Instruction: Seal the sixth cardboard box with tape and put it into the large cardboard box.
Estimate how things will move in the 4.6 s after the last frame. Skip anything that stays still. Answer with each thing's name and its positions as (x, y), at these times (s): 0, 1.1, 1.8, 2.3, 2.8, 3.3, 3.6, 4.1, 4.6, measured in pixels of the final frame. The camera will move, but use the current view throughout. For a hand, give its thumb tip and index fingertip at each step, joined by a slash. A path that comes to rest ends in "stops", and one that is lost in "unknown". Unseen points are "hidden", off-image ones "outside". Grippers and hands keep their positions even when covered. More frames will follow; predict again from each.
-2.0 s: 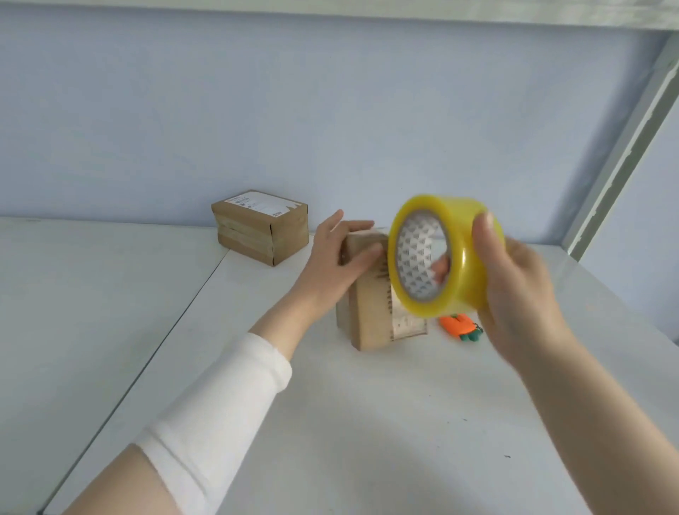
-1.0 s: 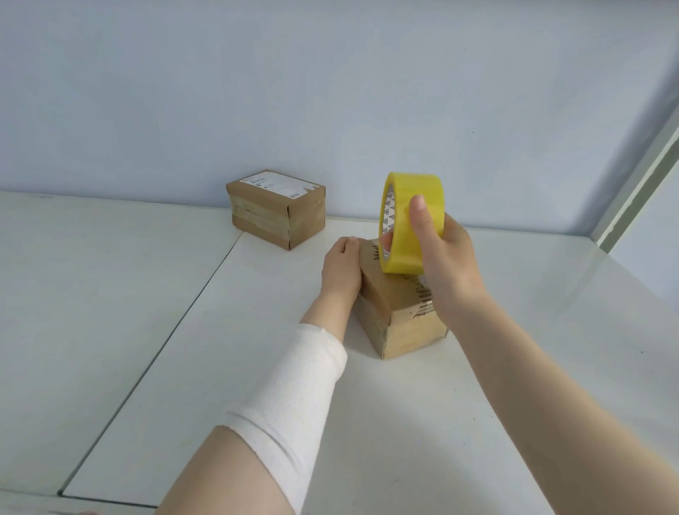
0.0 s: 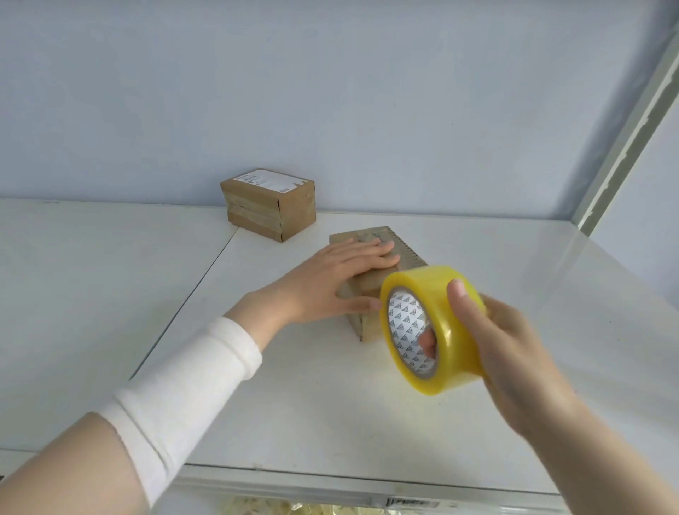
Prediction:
yellow packing tape roll: (433, 329) (382, 183) (388, 245) (384, 269) (347, 208) (380, 249) (394, 313) (377, 182) (356, 190)
small cardboard box with torn, ribbed surface: (373, 278) (360, 255) (350, 247) (354, 248) (360, 283) (350, 282) (356, 272) (358, 265) (351, 262)
left hand: (383, 298)/(399, 253) (332, 200)/(343, 209) (342, 209)/(357, 205) (349, 203)/(352, 201) (314, 224)/(331, 234) (309, 225)/(323, 234) (311, 219)/(321, 233) (331, 221)/(339, 217) (314, 213)/(328, 222)
right hand: (448, 285)/(412, 310) (396, 177)/(385, 198) (394, 254)/(387, 259) (403, 241)/(377, 267) (344, 206)/(340, 222) (385, 255)/(383, 281) (405, 314)/(385, 321) (398, 105)/(370, 159) (360, 156)/(344, 195)

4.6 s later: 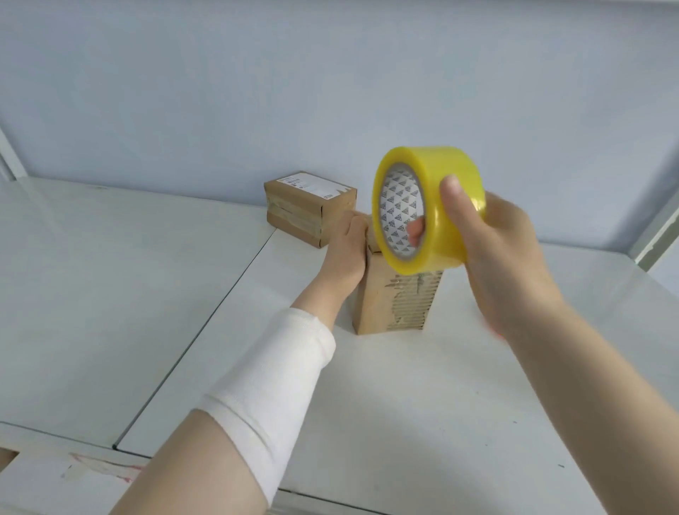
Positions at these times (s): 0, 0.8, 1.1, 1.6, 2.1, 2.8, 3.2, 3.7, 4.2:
yellow packing tape roll: (428, 209) (434, 327) (432, 246) (402, 238) (439, 353) (415, 333) (420, 334) (404, 327) (407, 331)
small cardboard box with torn, ribbed surface: (397, 279) (400, 268) (400, 293) (392, 297) (395, 285) (398, 262) stops
orange carrot-shaped cutter: (509, 323) (509, 323) (509, 323) (509, 323) (509, 323) (509, 323) (509, 323) (510, 324) (482, 275)
left hand: (361, 223)/(375, 235) (391, 251)/(391, 219) (374, 214)/(387, 232) (361, 232)/(371, 242) (355, 239)/(355, 250) (402, 247)/(397, 226) (393, 229)/(363, 206) (391, 275)/(394, 289) (393, 278)/(393, 284)
right hand: (439, 174)/(412, 213) (445, 305)/(424, 328) (429, 165)/(416, 233) (404, 217)/(395, 247) (457, 335)/(436, 350) (427, 304)/(403, 324) (420, 296)/(402, 319) (496, 296)/(506, 305) (477, 268)/(469, 250)

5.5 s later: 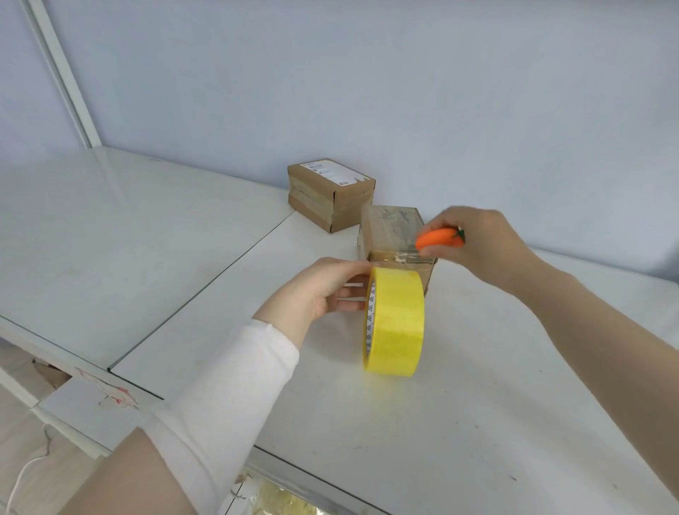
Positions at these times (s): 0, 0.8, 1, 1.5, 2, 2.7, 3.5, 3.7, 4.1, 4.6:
yellow packing tape roll: (394, 321) (297, 276) (276, 267) (290, 261) (292, 262) (306, 230) stops
small cardboard box with torn, ribbed surface: (396, 247) (396, 247) (396, 247) (396, 247) (396, 247) (410, 275) (443, 305) (443, 303) (446, 298) (449, 317)
orange carrot-shaped cutter: (440, 239) (313, 201) (305, 200) (324, 202) (323, 214) (330, 225) (338, 238) stops
left hand: (382, 268)/(381, 272) (295, 213)/(298, 218) (281, 204)/(280, 213) (314, 213)/(303, 206) (313, 213)/(290, 179) (399, 220)/(407, 207) (447, 254)/(450, 235) (440, 245)/(440, 238) (432, 247)/(411, 256) (411, 257)/(417, 268)
right hand: (420, 253)/(420, 240) (295, 180)/(295, 186) (281, 202)/(288, 182) (302, 195)/(312, 182) (306, 193)/(302, 204) (418, 280)/(393, 238) (460, 256)/(451, 235) (460, 250)/(450, 239) (464, 259)/(455, 275) (529, 282)/(472, 289)

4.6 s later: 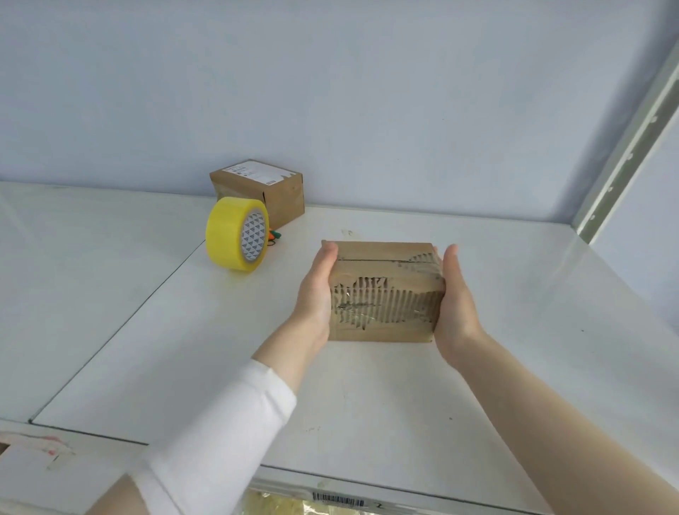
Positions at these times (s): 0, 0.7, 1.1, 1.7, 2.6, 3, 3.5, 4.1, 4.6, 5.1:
small cardboard box with torn, ribbed surface: (384, 291) (386, 292) (387, 291) (381, 291) (397, 316) (397, 330) (412, 344) hidden hidden outside
left hand: (337, 242)/(348, 252) (374, 233)/(374, 229) (379, 231)/(376, 220) (339, 250)/(322, 244) (379, 283)/(382, 270) (387, 264)/(388, 274) (365, 353)/(380, 299) unknown
right hand: (440, 245)/(397, 261) (395, 244)/(392, 222) (389, 244)/(396, 221) (422, 282)/(422, 251) (435, 287)/(418, 262) (392, 273)/(390, 245) (430, 371)/(427, 287) unknown

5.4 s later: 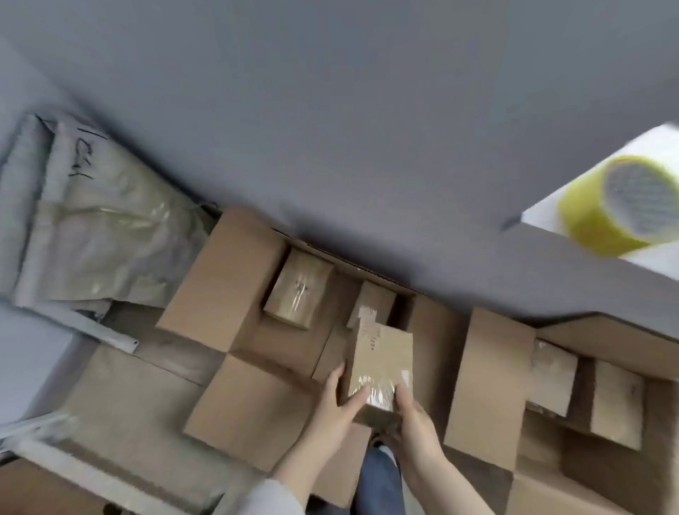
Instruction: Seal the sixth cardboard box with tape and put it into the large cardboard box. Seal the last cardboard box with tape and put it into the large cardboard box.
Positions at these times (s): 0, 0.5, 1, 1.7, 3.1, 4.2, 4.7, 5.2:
small cardboard box with torn, ribbed surface: (379, 372) (382, 307) (381, 316) (381, 316) hidden hidden hidden hidden
left hand: (367, 385)/(346, 359) (369, 324)/(357, 303) outside/(399, 501) unknown
right hand: (397, 384)/(380, 390) (387, 323)/(397, 326) (467, 499)/(444, 502) unknown

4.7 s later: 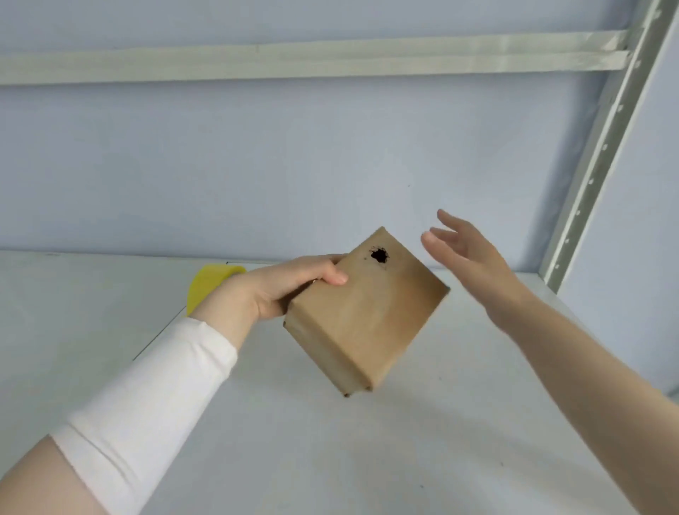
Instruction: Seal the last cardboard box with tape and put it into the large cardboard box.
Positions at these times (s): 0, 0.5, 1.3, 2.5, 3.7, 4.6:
yellow packing tape roll: (212, 289) (212, 289) (212, 289) (185, 343) (354, 291) (356, 268)
small cardboard box with white label and a hole: (365, 311) (373, 301) (343, 348) stops
orange carrot-shaped cutter: (254, 297) (254, 297) (254, 297) (205, 286) (439, 357) (392, 358)
left hand: (348, 281)/(373, 277) (304, 244)/(281, 245) (317, 303)/(333, 315) (180, 298)/(184, 294) (345, 222)/(340, 229) (337, 214)/(328, 216)
right hand: (425, 234)/(430, 208) (427, 266)/(417, 288) (371, 315)/(358, 316) (173, 279)/(176, 272) (418, 342)/(429, 346) (348, 288)/(348, 281)

